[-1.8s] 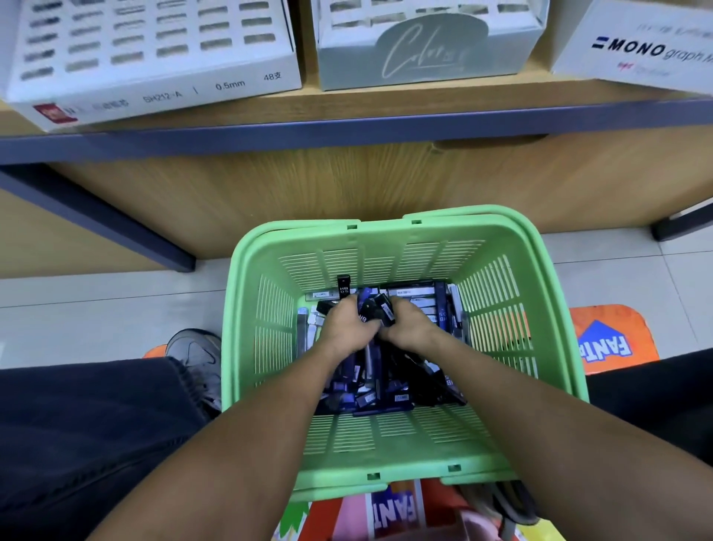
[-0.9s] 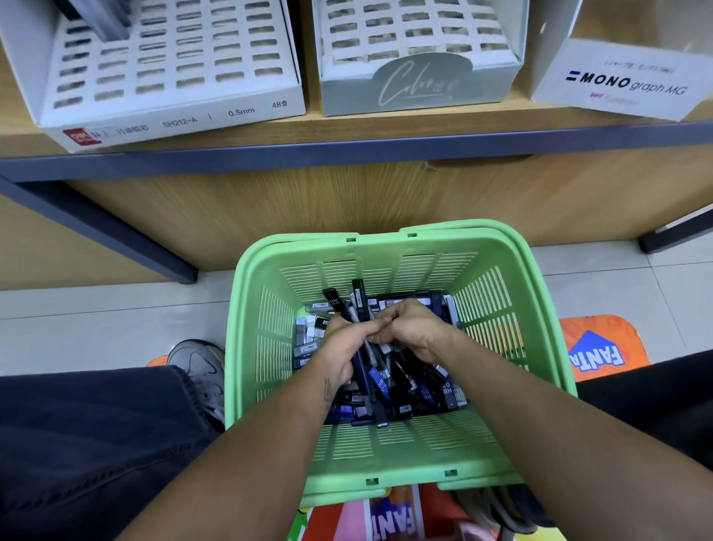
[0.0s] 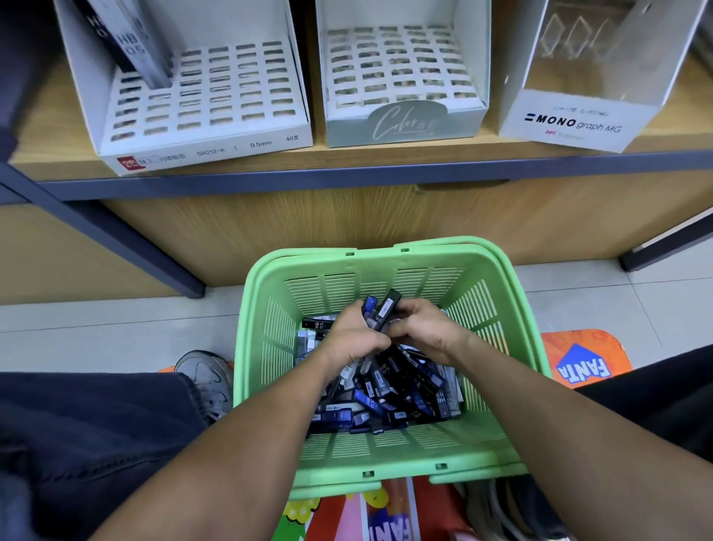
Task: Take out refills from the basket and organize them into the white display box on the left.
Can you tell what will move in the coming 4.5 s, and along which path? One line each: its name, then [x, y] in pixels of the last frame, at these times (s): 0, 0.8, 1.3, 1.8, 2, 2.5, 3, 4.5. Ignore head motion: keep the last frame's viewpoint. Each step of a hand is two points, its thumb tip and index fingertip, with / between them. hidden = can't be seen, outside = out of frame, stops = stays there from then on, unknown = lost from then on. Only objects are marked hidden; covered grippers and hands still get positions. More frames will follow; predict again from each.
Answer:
bunch of lead refill cases: [373, 321] [366, 336] [368, 328] [366, 324] [365, 323] [368, 327] [371, 291] [18, 50]
left hand: [384, 349]/[382, 321] [391, 331]/[376, 320] [394, 329]/[375, 313] [391, 329]/[373, 315] [388, 328]/[371, 313] [392, 336]/[376, 323] [404, 311]/[397, 290] [86, 82]/[87, 70]
right hand: [386, 341]/[373, 320] [389, 352]/[380, 311] [381, 373]/[369, 354] [374, 372]/[371, 324] [367, 381]/[370, 318] [380, 374]/[378, 320] [394, 297]/[377, 265] [186, 49]/[185, 41]

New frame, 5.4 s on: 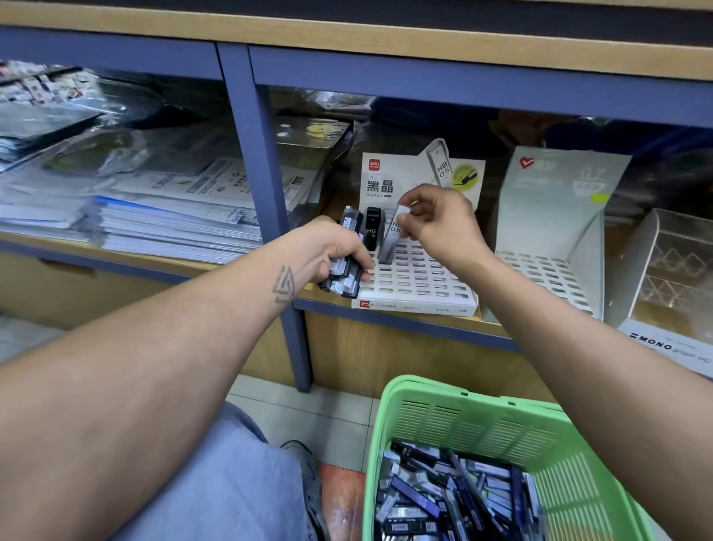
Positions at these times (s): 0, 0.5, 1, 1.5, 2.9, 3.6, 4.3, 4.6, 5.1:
bunch of lead refill cases: [345, 257] [345, 252] [346, 253] [357, 248] [429, 228] [531, 232] [537, 247] [574, 252] [595, 268]
small translucent refill case: hidden hidden hidden hidden [465, 248] [528, 254] [584, 260] [632, 260] [672, 304]
left hand: [368, 272]/[365, 262] [367, 267]/[366, 259] [369, 267]/[371, 262] [384, 256]/[388, 259] [465, 252]/[460, 234] [568, 261]/[546, 240] [580, 276]/[561, 258] [612, 279]/[600, 268] [630, 298]/[617, 283]
right hand: [400, 216]/[401, 206] [395, 231]/[398, 220] [399, 234]/[387, 228] [374, 277]/[385, 267] [470, 278]/[453, 262] [556, 271]/[557, 231] [591, 256]/[599, 241] [642, 264]/[638, 245] [677, 302]/[672, 284]

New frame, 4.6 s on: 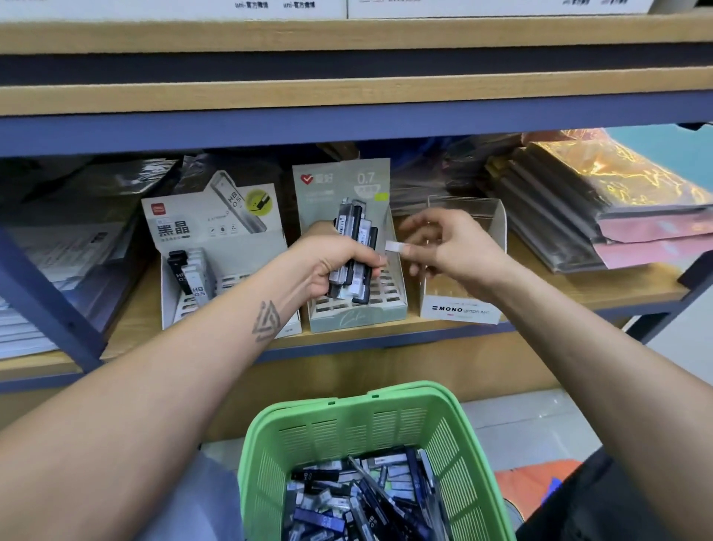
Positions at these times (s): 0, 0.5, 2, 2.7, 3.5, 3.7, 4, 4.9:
bunch of lead refill cases: [353, 252] [376, 261] [372, 270] [333, 262] [169, 256] [121, 268] [121, 289] [127, 285]
small translucent refill case: [399, 248] [450, 273] [435, 278] hidden hidden hidden hidden hidden
black HB refill case: hidden hidden hidden [389, 263] [260, 278] [215, 285] [176, 272] [180, 277]
left hand: [384, 269]/[381, 260] [405, 281]/[398, 270] [400, 288]/[392, 271] [361, 274]/[367, 272] [203, 251]/[199, 246] [168, 270]/[162, 270] [154, 299]/[137, 289] [165, 292]/[148, 290]
right hand: [405, 250]/[400, 234] [452, 271]/[446, 257] [449, 273]/[443, 273] [381, 238]/[377, 239] [257, 261]/[258, 247] [210, 258]/[199, 247] [163, 252]/[159, 244] [186, 257]/[168, 256]

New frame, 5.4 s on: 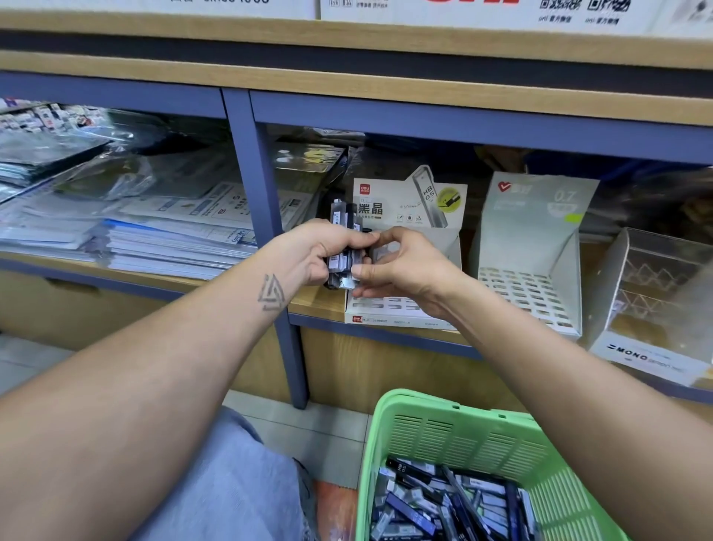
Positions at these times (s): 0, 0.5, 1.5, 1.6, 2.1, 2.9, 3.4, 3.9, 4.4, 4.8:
bunch of lead refill cases: [343, 244] [339, 237] [333, 244] [335, 247] [331, 249] [333, 248] [347, 243] [353, 236] [391, 208] [466, 225]
white HB refill case: hidden [376, 237] [390, 248] [395, 249] [382, 268] [379, 270] [380, 262] stops
long clear case of dark leads: hidden hidden hidden hidden hidden hidden hidden hidden [421, 201] [547, 203]
left hand: [375, 242]/[376, 245] [379, 239]/[373, 240] [365, 261]/[364, 261] [362, 267]/[362, 267] [353, 267]/[351, 262] [355, 266]/[352, 260] [377, 247]/[374, 250] [380, 235]/[380, 236] [436, 193]/[420, 207] [499, 234]/[490, 229]
right hand: [354, 276]/[371, 251] [397, 265]/[390, 258] [418, 247]/[414, 244] [422, 244]/[421, 236] [390, 252]/[388, 246] [397, 261]/[382, 240] [380, 249]/[369, 225] [367, 273]/[379, 249] [438, 240]/[433, 211] [559, 200]/[551, 199]

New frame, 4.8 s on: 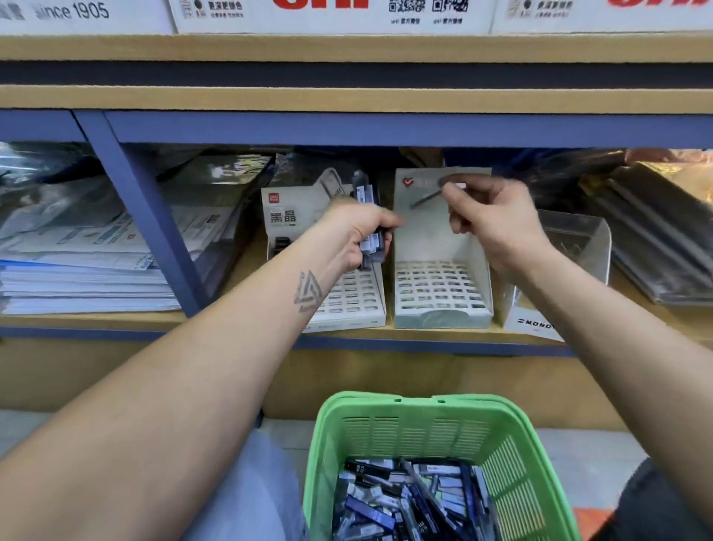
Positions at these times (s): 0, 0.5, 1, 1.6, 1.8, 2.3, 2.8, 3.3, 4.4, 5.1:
bunch of lead refill cases: [369, 223] [385, 233] [384, 230] [387, 241] [387, 241] [388, 243] [388, 244] [378, 254] [294, 233] [241, 242]
long clear case of dark leads: [437, 194] [421, 248] [420, 248] [415, 240] [417, 240] [416, 245] [405, 242] stops
white HB refill case: hidden hidden hidden hidden hidden hidden hidden hidden [348, 250] [319, 247]
left hand: [401, 229]/[392, 225] [406, 250]/[383, 237] [404, 250]/[386, 237] [401, 265]/[388, 252] [403, 267]/[389, 252] [405, 269]/[391, 256] [404, 266]/[390, 255] [398, 271]/[400, 263] [327, 248]/[327, 240] [276, 245]/[271, 243]
right hand: [445, 191]/[440, 191] [417, 223]/[420, 216] [419, 222]/[420, 211] [417, 225]/[414, 213] [426, 218]/[417, 207] [419, 227]/[409, 215] [419, 231]/[410, 222] [397, 239]/[395, 231] [365, 274]/[362, 251] [336, 255]/[325, 241]

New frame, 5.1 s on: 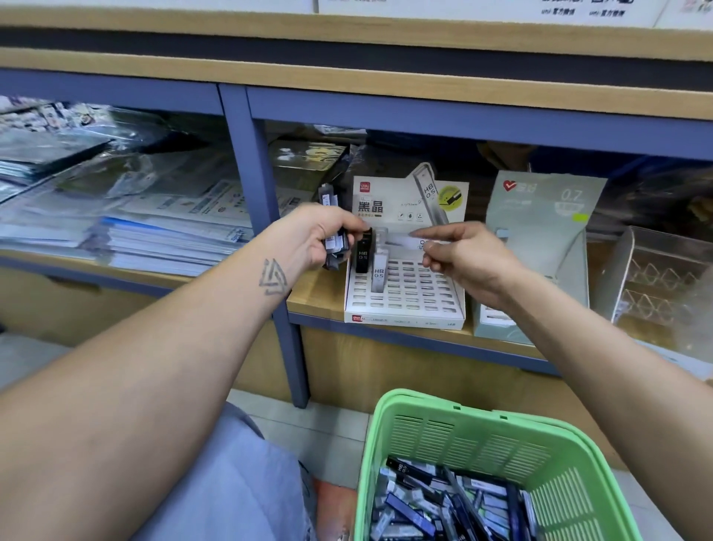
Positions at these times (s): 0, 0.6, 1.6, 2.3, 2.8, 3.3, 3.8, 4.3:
bunch of lead refill cases: [333, 228] [330, 231] [362, 227] [405, 215] [334, 216] [321, 235] [325, 247] [328, 246]
white HB refill case: [405, 241] [382, 274] stops
black HB refill case: hidden hidden hidden [443, 214] [392, 216] [370, 231] [360, 255] [361, 256]
left hand: [365, 234]/[363, 232] [363, 240]/[360, 235] [409, 200]/[398, 221] [441, 190]/[432, 208] [360, 222]/[361, 215] [339, 246]/[339, 242] [338, 257]/[338, 250] [341, 252]/[342, 250]
right hand: [425, 251]/[414, 236] [394, 258]/[391, 249] [392, 239]/[391, 223] [459, 233]/[454, 224] [414, 212]/[416, 206] [383, 208]/[386, 198] [355, 242]/[356, 233] [371, 243]/[365, 239]

